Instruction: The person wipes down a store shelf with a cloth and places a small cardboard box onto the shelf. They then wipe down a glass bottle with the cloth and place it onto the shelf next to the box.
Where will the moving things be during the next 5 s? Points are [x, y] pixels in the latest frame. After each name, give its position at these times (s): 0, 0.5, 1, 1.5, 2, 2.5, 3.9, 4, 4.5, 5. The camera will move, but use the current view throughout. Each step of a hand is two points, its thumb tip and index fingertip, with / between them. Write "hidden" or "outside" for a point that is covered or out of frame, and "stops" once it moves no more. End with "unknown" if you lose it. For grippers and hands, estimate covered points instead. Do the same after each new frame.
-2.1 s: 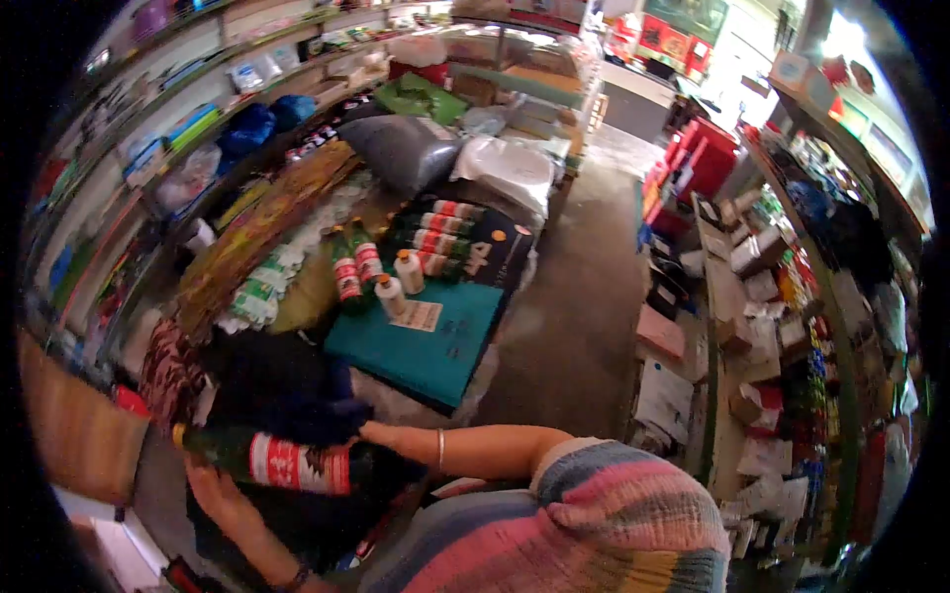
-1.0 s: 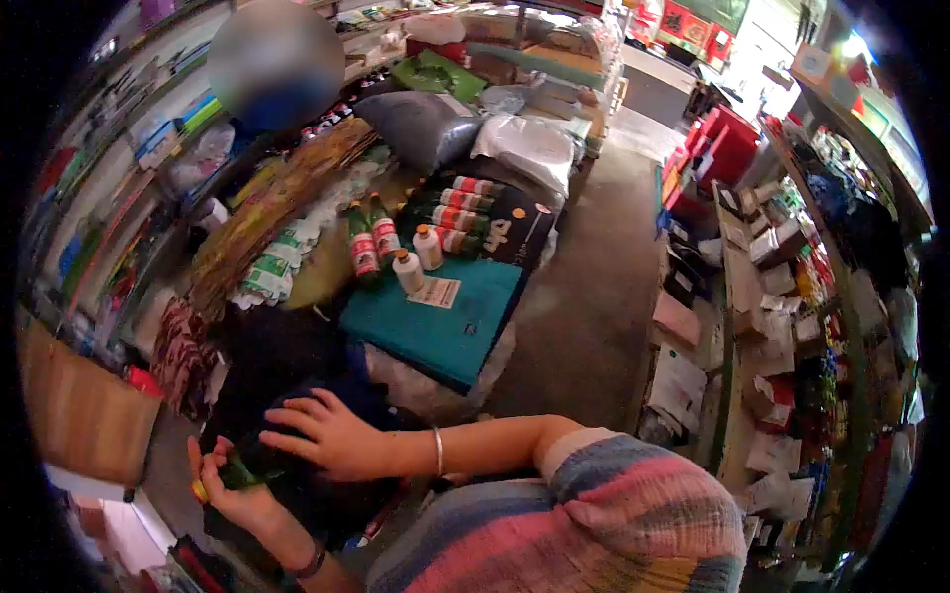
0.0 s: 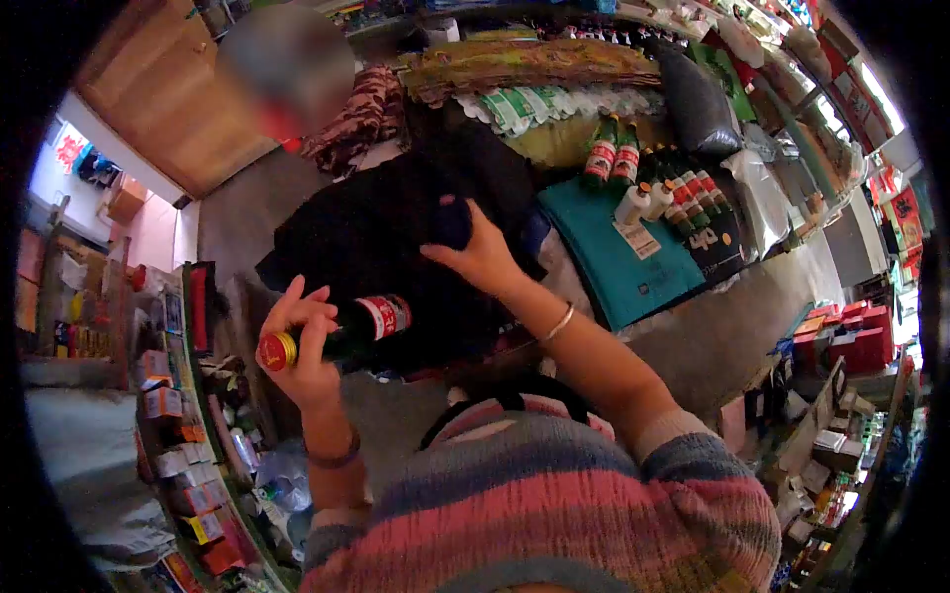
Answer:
green glass bottle with red label: [353, 325] [377, 369] [589, 314] [652, 292] [657, 289] [648, 299] [671, 304] [659, 300] [484, 419] outside
left hand: [314, 316]/[299, 281] [331, 362]/[316, 311] [660, 283]/[552, 159] [705, 218]/[675, 215] [696, 203]/[673, 203] [667, 203]/[651, 200] [770, 286]/[720, 208] [723, 313]/[678, 230] [560, 484]/[488, 485] outside
right hand: [426, 250]/[444, 201] [443, 401]/[394, 323] [574, 363]/[561, 288] [617, 335]/[618, 271] [627, 323]/[639, 264] [626, 328]/[636, 276] [626, 364]/[616, 305] [632, 366]/[617, 311] [527, 486]/[489, 443] outside

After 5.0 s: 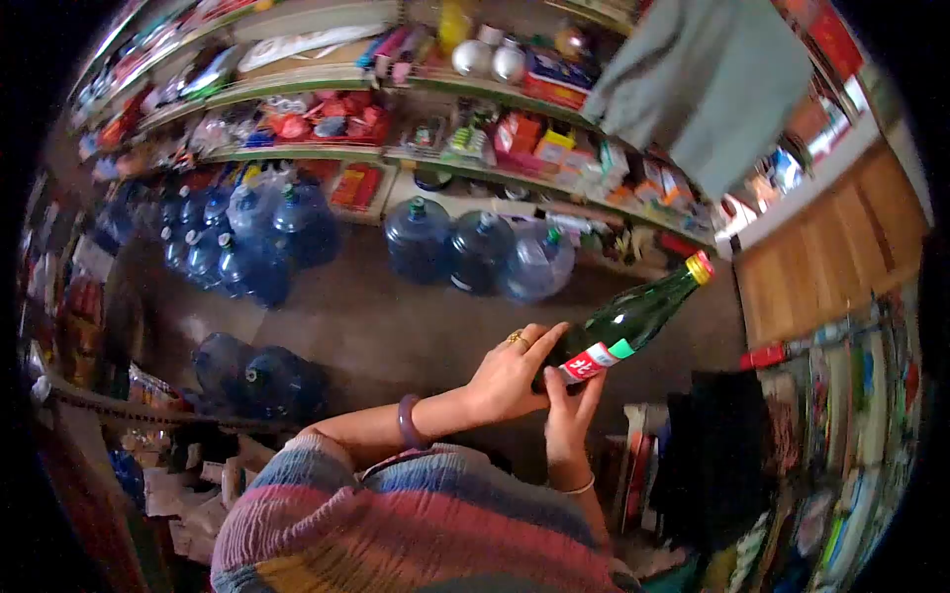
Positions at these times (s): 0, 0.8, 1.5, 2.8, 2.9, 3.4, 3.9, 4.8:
green glass bottle with red label: [620, 329] [431, 46] outside outside outside outside outside outside
left hand: [550, 389]/[561, 320] [412, 93]/[396, 55] outside outside outside outside outside outside
right hand: [548, 371]/[587, 346] [410, 81]/[422, 55] outside outside outside outside outside outside

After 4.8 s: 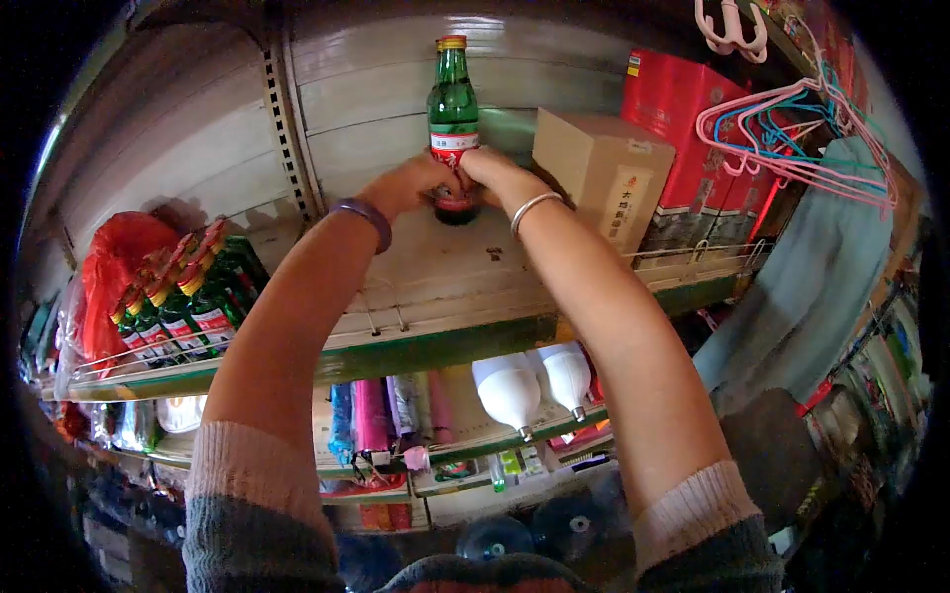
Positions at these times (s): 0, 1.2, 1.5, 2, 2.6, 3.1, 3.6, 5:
green glass bottle with red label: [453, 130] [563, 180] [563, 180] hidden hidden hidden hidden hidden
left hand: [446, 207]/[456, 195] [489, 422]/[480, 380] [681, 584]/[691, 572] outside unknown
right hand: [457, 171]/[450, 169] [640, 560]/[636, 550] [690, 589]/[691, 580] outside unknown

